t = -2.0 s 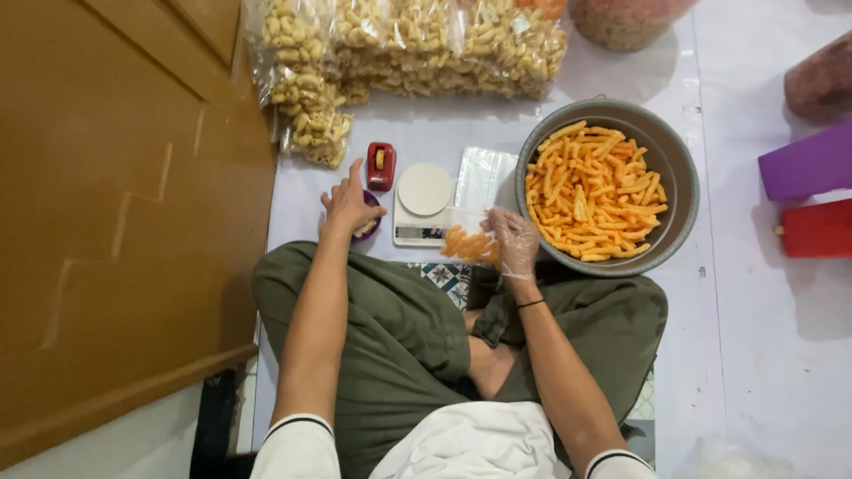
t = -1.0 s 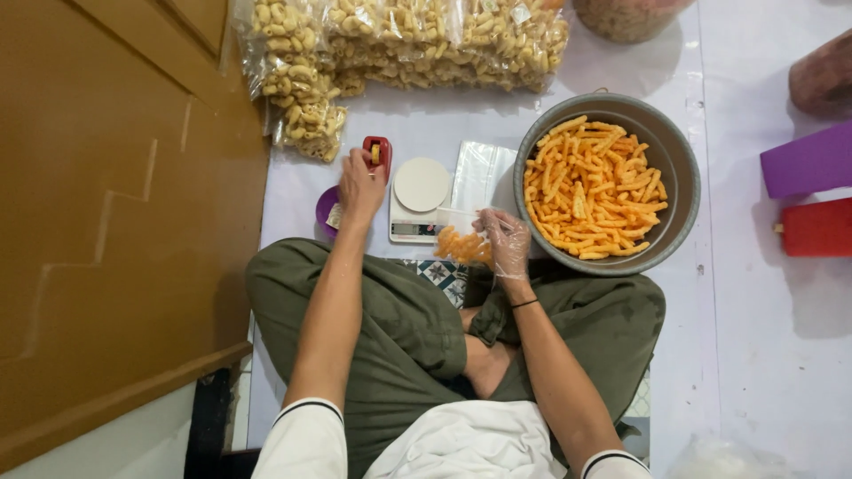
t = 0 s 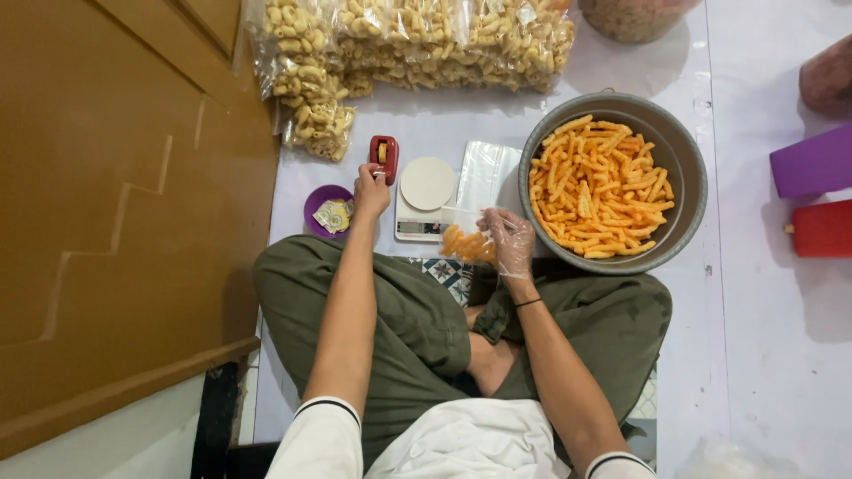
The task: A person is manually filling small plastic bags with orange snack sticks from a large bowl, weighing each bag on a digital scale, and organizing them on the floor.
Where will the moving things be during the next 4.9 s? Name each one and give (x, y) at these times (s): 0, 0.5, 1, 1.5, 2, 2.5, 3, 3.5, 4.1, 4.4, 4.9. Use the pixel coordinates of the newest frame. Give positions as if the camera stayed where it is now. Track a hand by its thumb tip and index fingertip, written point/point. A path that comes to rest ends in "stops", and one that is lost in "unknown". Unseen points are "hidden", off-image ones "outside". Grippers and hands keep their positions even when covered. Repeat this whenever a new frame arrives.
left hand: (382, 176)/(378, 168) (383, 169)/(382, 173) (387, 178)/(385, 183) (380, 188)/(385, 189) (384, 185)/(386, 192) (386, 185)/(386, 189) (385, 182)/(384, 186) (382, 189)/(382, 192) (480, 225)/(473, 197) (479, 224)/(469, 204) (473, 221)/(461, 208)

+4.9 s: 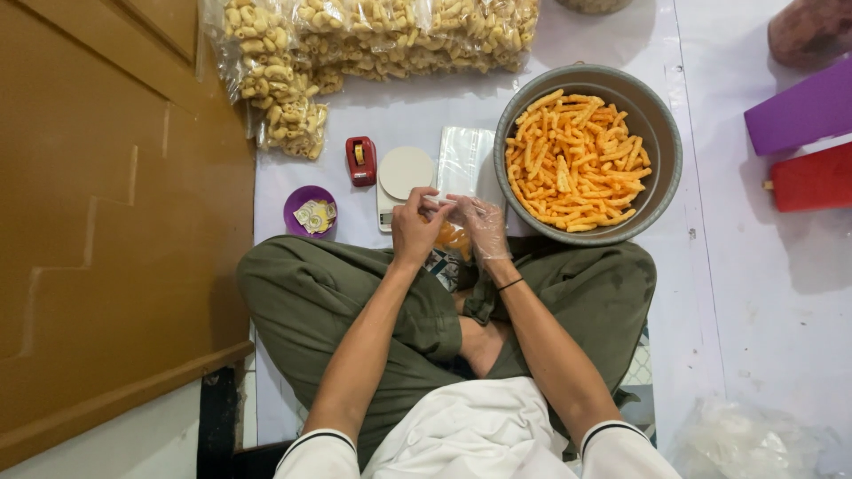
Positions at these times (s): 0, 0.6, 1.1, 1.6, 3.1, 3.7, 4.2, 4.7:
small clear bag filled with orange snack sticks: (451, 234) (450, 228) (452, 233) (433, 215) (357, 113) (348, 111) stops
left hand: (451, 207)/(438, 195) (450, 202)/(444, 203) (446, 199)/(442, 209) (417, 184)/(413, 187) (360, 131)/(360, 124) (393, 167)/(392, 145) (451, 232)/(461, 219) (450, 223)/(456, 227)
right hand: (459, 196)/(449, 195) (460, 195)/(449, 194) (463, 196)/(456, 202) (451, 203)/(454, 195) (381, 141)/(380, 129) (444, 225)/(463, 187) (467, 230)/(461, 219) (469, 222)/(468, 225)

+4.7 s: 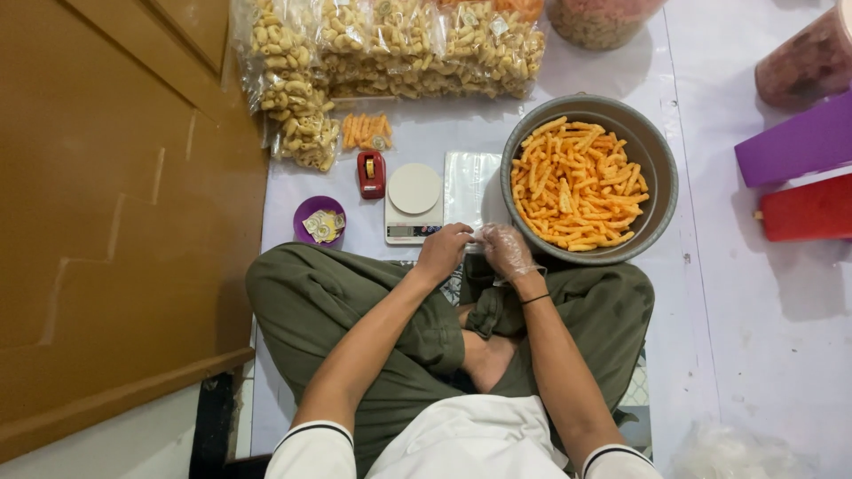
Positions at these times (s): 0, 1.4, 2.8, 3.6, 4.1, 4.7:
clear plastic bag: (470, 202) (473, 206) (460, 227) (444, 223) (458, 217) (446, 217)
left hand: (465, 241)/(470, 245) (482, 237)/(474, 236) (425, 196)/(433, 199) (428, 195)/(431, 191) (431, 200)/(403, 166) (422, 188)/(427, 182)
right hand: (483, 241)/(481, 243) (484, 233)/(487, 236) (480, 222)/(477, 214) (488, 222)/(486, 213) (516, 201)/(517, 202) (457, 228)/(470, 204)

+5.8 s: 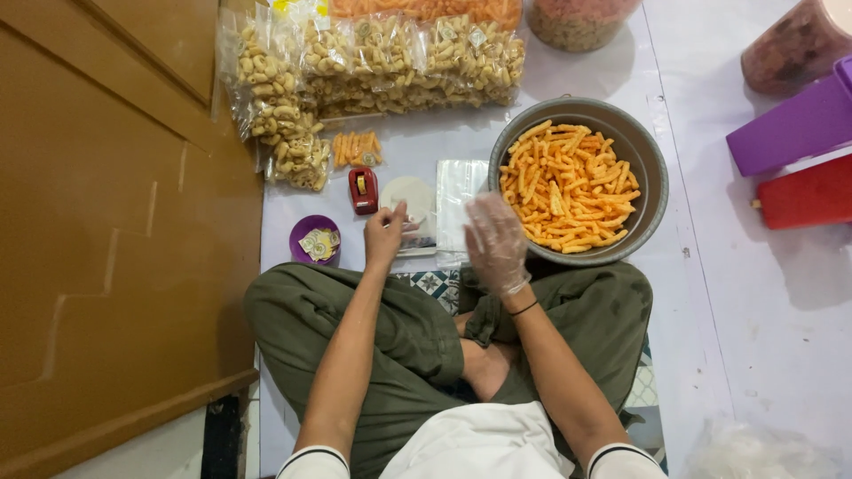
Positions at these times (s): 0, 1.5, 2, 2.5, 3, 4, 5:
clear plastic bag: (429, 233) (451, 243) (446, 233) (435, 238) (437, 231) (449, 237) (455, 247)
left hand: (415, 205)/(410, 227) (447, 232)/(438, 237) (437, 210)/(425, 197) (399, 198)/(414, 222) (410, 204)/(402, 188) (428, 212)/(416, 187) (442, 230)/(462, 231)
right hand: (465, 224)/(464, 203) (464, 232)/(472, 209) (471, 223)/(467, 216) (459, 231)/(457, 225) (479, 220)/(469, 213) (481, 230)/(486, 210) (466, 242)/(467, 210)

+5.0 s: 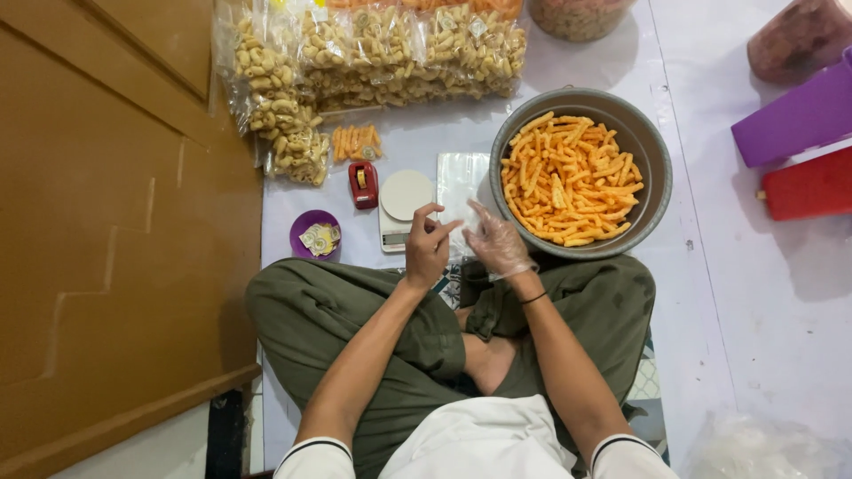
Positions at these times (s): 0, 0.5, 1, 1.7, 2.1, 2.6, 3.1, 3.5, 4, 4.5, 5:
clear plastic bag: (455, 239) (455, 237) (459, 241) (456, 238) (449, 243) (447, 240) (445, 217) (450, 224) (460, 215) (465, 222) (457, 224)
orange snack stick: hidden hidden hidden (482, 193) hidden hidden hidden hidden (450, 211) (459, 199) (457, 200)
left hand: (441, 222)/(462, 223) (438, 231)/(452, 195) (444, 236)/(464, 208) (441, 228)/(454, 199) (435, 225)/(444, 195) (438, 212)/(436, 209) (459, 224)/(455, 220) (468, 229)/(466, 225) (484, 240)/(484, 238) (445, 216)/(428, 193) (436, 207)/(426, 195)
right hand: (466, 235)/(467, 202) (524, 196)/(534, 181) (528, 185)/(536, 187) (492, 200)/(490, 186) (453, 223)/(462, 233) (450, 223)/(444, 217) (449, 233)/(440, 226) (449, 244)/(452, 227) (459, 237)/(466, 202) (465, 217)/(495, 185) (460, 214)/(468, 204)

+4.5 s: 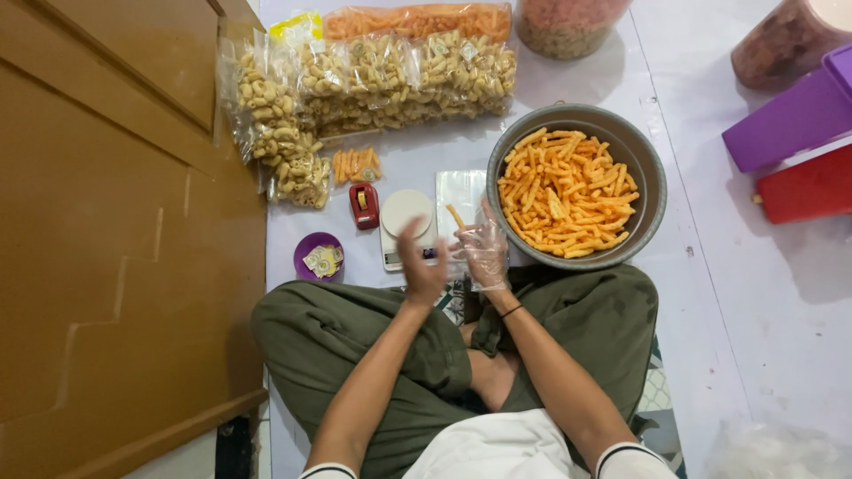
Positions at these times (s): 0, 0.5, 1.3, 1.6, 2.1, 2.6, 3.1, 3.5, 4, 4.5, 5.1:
clear plastic bag: (462, 239) (454, 241) (445, 248) (444, 249) (433, 249) (432, 243) (434, 243) (422, 247) stops
orange snack stick: (455, 217) (453, 217) (441, 227) (441, 228) (427, 241) (426, 239) (420, 230) (409, 240) (407, 247) (405, 254) (397, 249)
left hand: (441, 235)/(423, 213) (433, 225)/(422, 214) (416, 230)/(410, 228) (404, 227)/(406, 219) (400, 228)/(401, 225) (413, 227)/(423, 226) (432, 231)/(432, 226) (406, 229)/(410, 231) (389, 227)/(399, 232) (393, 229)/(375, 221) (385, 229)/(368, 224)
right hand: (462, 235)/(490, 201) (457, 232)/(465, 221) (446, 239)/(451, 234) (450, 237)/(455, 236) (438, 250)/(443, 247) (435, 247)/(432, 243) (436, 251)/(434, 253) (447, 246)/(430, 242) (514, 198)/(501, 183) (517, 186)/(511, 175) (514, 228)/(524, 187)

